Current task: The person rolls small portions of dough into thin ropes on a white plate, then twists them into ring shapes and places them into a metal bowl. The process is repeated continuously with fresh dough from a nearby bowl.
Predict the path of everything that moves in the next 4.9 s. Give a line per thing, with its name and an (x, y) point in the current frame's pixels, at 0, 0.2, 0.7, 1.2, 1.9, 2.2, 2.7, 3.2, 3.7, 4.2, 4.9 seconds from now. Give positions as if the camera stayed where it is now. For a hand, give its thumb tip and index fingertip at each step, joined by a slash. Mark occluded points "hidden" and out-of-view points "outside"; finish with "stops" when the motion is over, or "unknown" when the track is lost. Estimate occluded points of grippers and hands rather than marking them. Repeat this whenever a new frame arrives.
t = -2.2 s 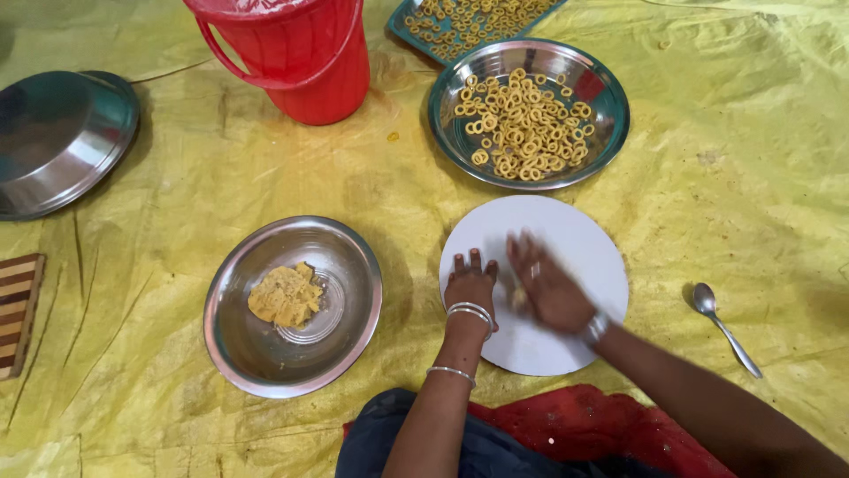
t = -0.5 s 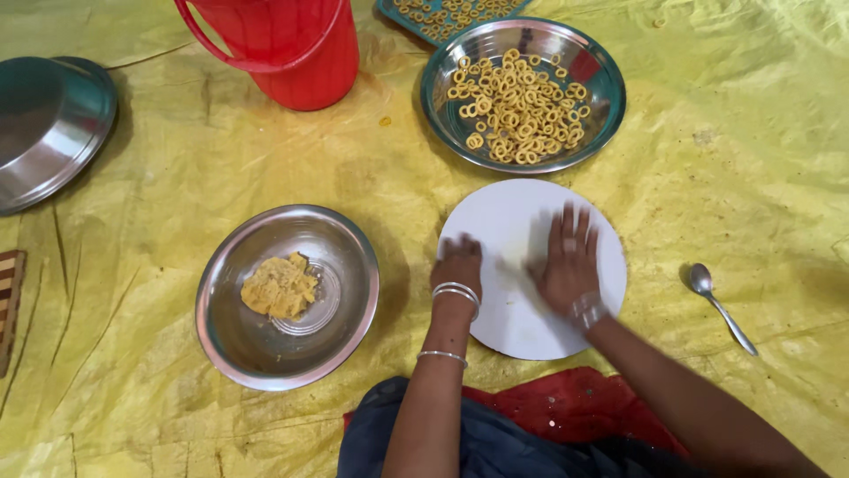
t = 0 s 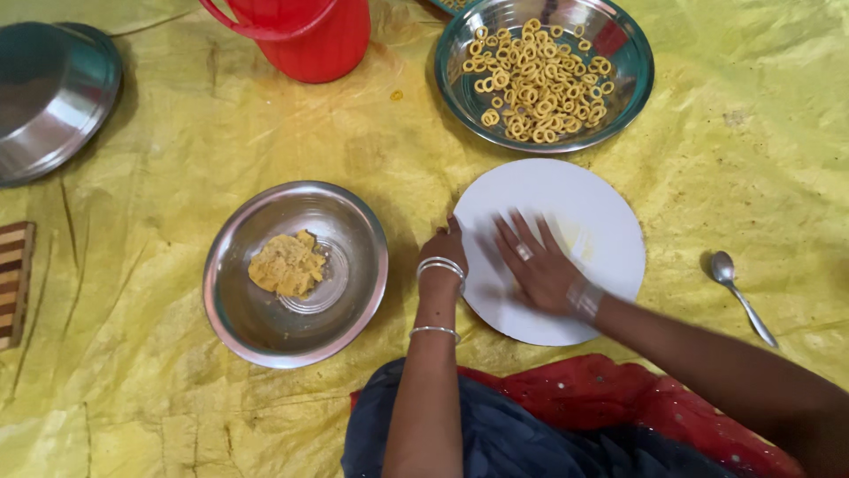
thick tapered dough roll: hidden (488, 240) (558, 315) (522, 227) (558, 256) (576, 269) (556, 251) hidden hidden hidden (561, 288)
left hand: (448, 248)/(444, 210) (442, 246)/(444, 210) (489, 275)/(444, 213) (476, 255)/(458, 208) (471, 258)/(451, 211) (460, 244)/(452, 204) (465, 253)/(452, 208) (455, 238)/(449, 207) (455, 228)/(445, 207) (458, 250)/(456, 255) (454, 255)/(455, 254)
right hand: (513, 295)/(500, 234) (448, 197)/(467, 136) (537, 386)/(542, 315) (490, 187)/(508, 132) (492, 222)/(509, 170) (498, 294)/(491, 252) (547, 299)/(549, 253) (527, 187)/(565, 149) (530, 225)/(577, 174) (543, 313)/(549, 248) (538, 348)/(560, 283)

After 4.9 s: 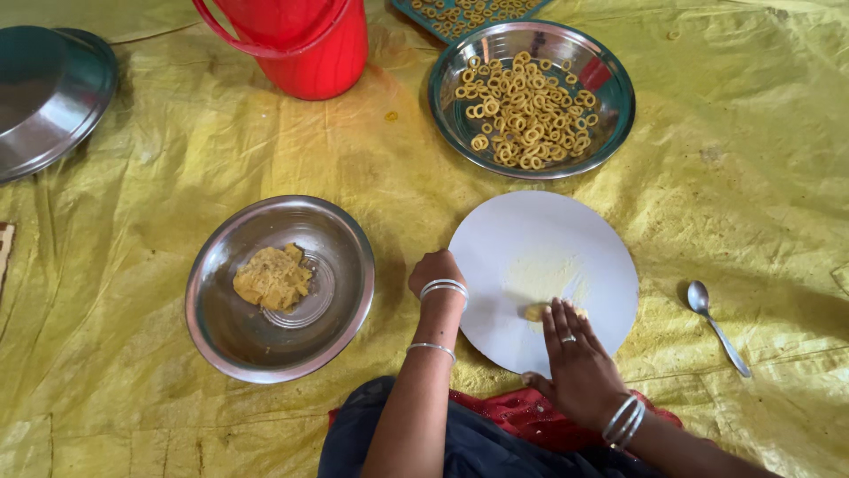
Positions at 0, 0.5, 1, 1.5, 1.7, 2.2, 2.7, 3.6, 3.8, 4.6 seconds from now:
thick tapered dough roll: (549, 312) (547, 301) (544, 290) (542, 278) (561, 283) (528, 237) (529, 315) (530, 313) (557, 251) (534, 265)
right hand: (525, 371)/(548, 308) (526, 222)/(558, 173) (514, 232)/(540, 190) (520, 291)/(512, 279) (583, 271)/(585, 256) (515, 173)/(557, 134) (508, 378)/(521, 310) (491, 378)/(504, 310) (483, 237)/(511, 191) (561, 265)/(572, 259)

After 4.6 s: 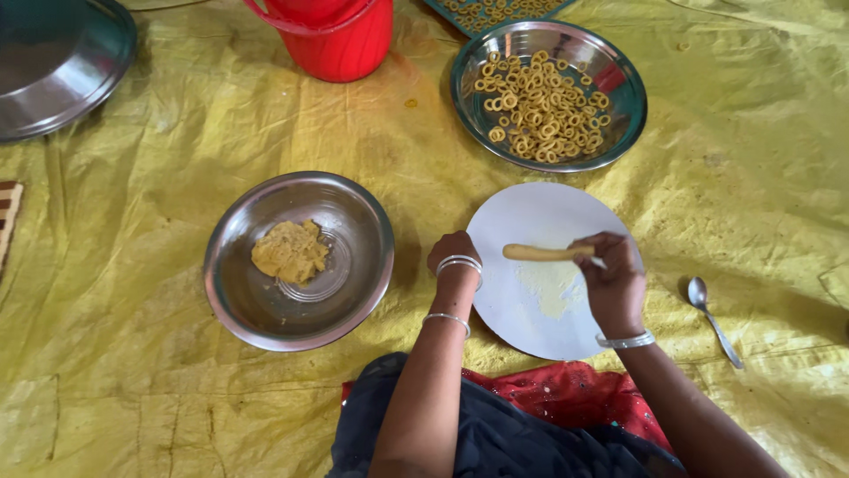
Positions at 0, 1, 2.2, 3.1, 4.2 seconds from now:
thick tapered dough roll: (547, 252) (523, 296) (517, 248) (499, 259) (485, 229)
left hand: (465, 259)/(464, 253) (462, 254)/(462, 254) (464, 257)/(463, 255) (473, 260)/(473, 254) (468, 210)/(455, 193)
right hand: (574, 254)/(585, 248) (507, 347)/(532, 288) (538, 255)/(567, 212) (547, 202)/(585, 170) (519, 281)/(542, 228)

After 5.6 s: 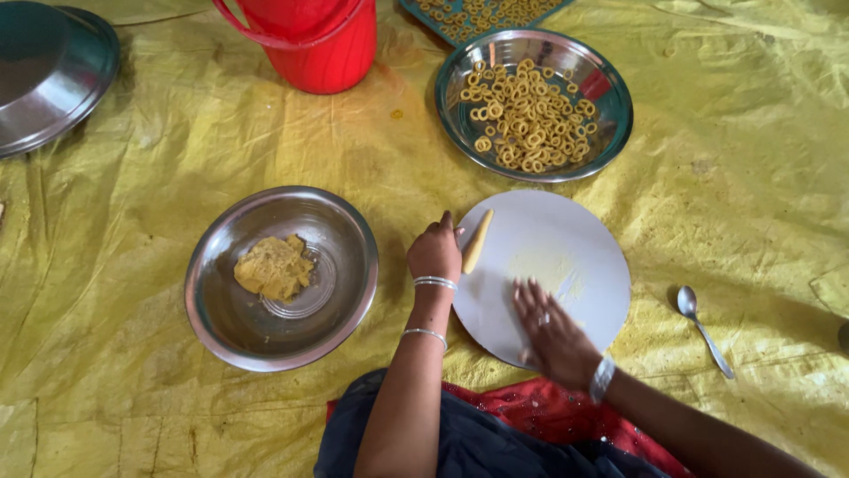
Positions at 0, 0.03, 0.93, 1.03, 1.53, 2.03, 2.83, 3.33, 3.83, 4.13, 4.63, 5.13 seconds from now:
thin dough rope: hidden hidden (558, 285) (558, 285) (553, 276) (569, 271) hidden hidden hidden hidden hidden (556, 273)
right hand: (516, 346)/(519, 286) (517, 363)/(517, 302) (596, 237)/(592, 210) (571, 240)/(585, 195) (538, 259)/(558, 205) (562, 229)/(596, 189) (501, 339)/(506, 277) (518, 331)/(522, 271) (517, 315)/(538, 253) (527, 327)/(543, 270) (514, 313)/(522, 254) (582, 243)/(583, 210)

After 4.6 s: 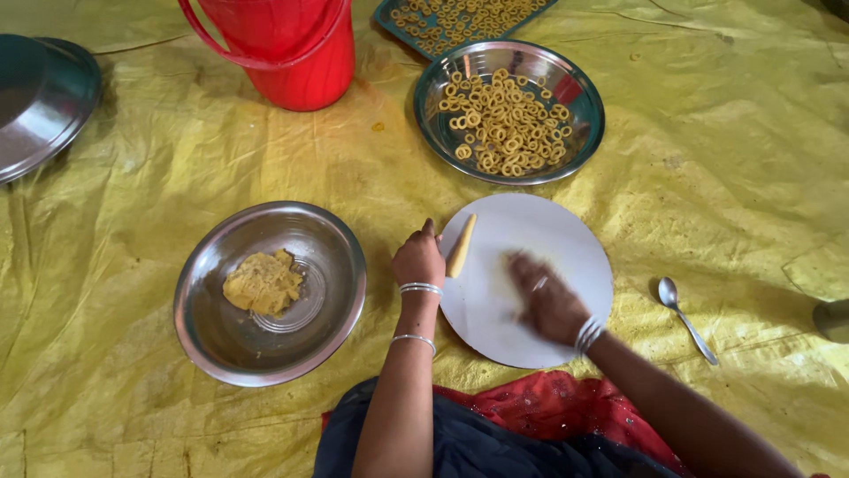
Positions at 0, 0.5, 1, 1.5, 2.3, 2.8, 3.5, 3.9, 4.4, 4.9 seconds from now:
thin dough rope: hidden (544, 276) (549, 267) (553, 259) hidden hidden hidden hidden hidden hidden
right hand: (504, 316)/(510, 258) (567, 246)/(567, 213) (513, 245)/(541, 192) (547, 201)/(576, 166) (506, 282)/(512, 231) (514, 292)/(515, 238) (513, 298)/(519, 242) (515, 302)/(519, 245) (529, 303)/(527, 252) (497, 345)/(496, 279)

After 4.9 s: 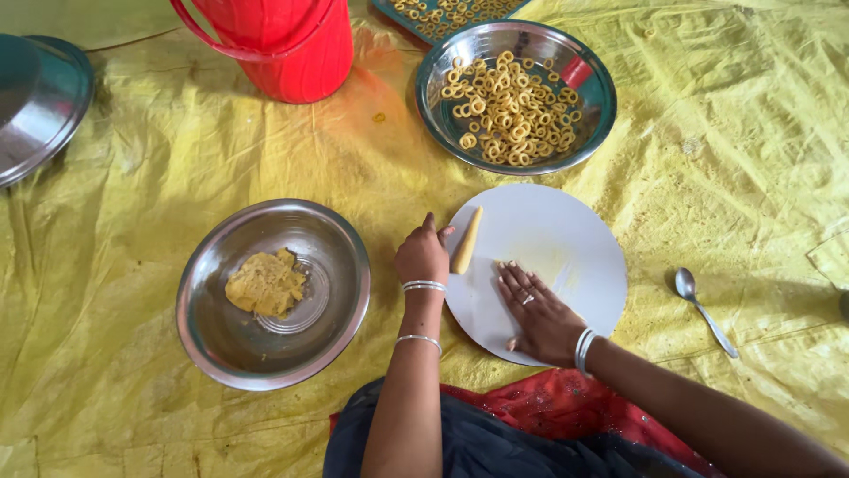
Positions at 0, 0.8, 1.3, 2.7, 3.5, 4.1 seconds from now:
thin dough rope: hidden (551, 237) (532, 266) (534, 283) stops
left hand: (449, 226)/(429, 217) (450, 228)/(433, 219) (450, 230)/(432, 221) (564, 378)/(550, 359) (568, 429)/(557, 407) (515, 388)/(505, 381)
right hand: (504, 343)/(501, 275) (543, 243)/(564, 199) (539, 277)/(534, 228) (744, 431)/(787, 372) outside outside

